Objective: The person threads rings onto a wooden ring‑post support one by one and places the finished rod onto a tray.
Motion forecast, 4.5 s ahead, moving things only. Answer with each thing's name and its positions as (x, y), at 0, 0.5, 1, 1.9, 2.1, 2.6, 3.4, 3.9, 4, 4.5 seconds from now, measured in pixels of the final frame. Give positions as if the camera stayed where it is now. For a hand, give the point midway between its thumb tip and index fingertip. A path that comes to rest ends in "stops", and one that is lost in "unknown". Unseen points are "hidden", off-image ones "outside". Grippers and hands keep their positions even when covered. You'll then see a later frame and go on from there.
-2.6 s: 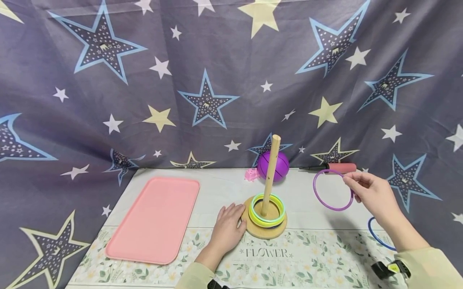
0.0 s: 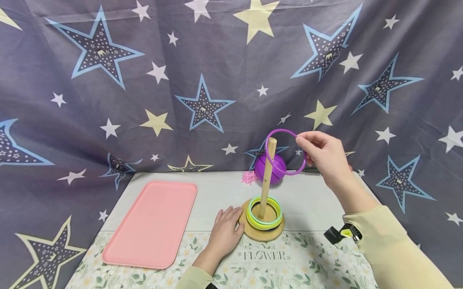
purple plastic ring: (286, 152) (278, 155) (274, 164) (269, 183) (269, 188) (268, 198) (265, 206) stops
right hand: (290, 140) (285, 144) (280, 154) (276, 175) (275, 180) (274, 188) (271, 195) stops

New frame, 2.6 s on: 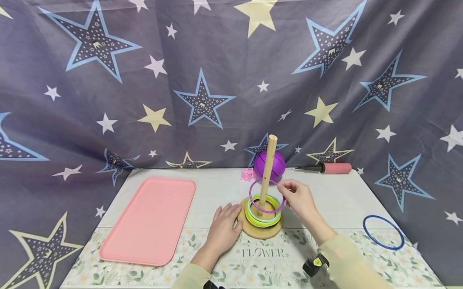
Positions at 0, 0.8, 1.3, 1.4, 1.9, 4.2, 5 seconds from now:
purple plastic ring: (267, 196) (264, 203) stops
right hand: (273, 186) (270, 193) (270, 194) (270, 194) (270, 195) (314, 195) (341, 200)

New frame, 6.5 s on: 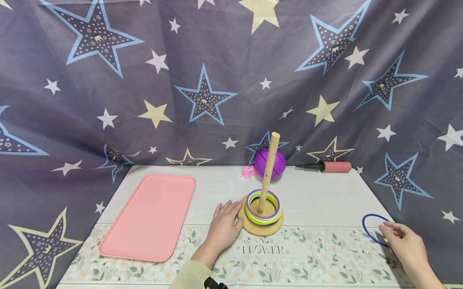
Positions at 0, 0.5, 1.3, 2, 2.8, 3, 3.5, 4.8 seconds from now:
blue plastic ring: (383, 231) (383, 231) (379, 231) (371, 226) (369, 228) (369, 229) (368, 225) (352, 193)
right hand: (378, 223) (380, 228) (391, 236) (383, 234) (382, 235) (382, 232) (381, 225) (360, 190)

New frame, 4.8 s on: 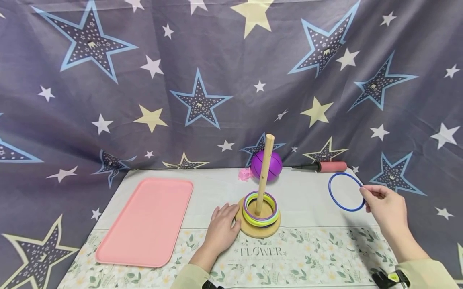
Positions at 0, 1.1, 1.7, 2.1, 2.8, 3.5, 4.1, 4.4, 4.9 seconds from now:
blue plastic ring: (347, 192) (326, 167) (313, 156) (305, 151) (283, 148) (273, 157) (268, 174) (266, 180) (264, 192)
right hand: (355, 189) (334, 160) (319, 148) (311, 143) (290, 138) (281, 149) (275, 167) (273, 172) (271, 183)

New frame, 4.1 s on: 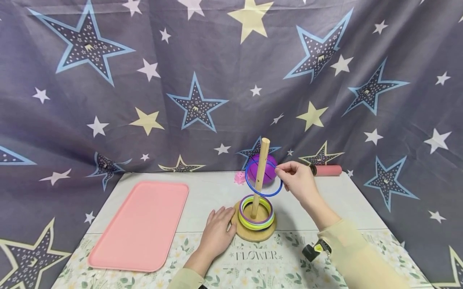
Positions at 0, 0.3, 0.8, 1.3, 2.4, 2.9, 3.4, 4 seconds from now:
blue plastic ring: (264, 177) (262, 183) (259, 195) (257, 206) stops
right hand: (271, 170) (269, 175) (267, 186) (264, 195) (263, 199) (262, 199) (270, 195) (283, 206)

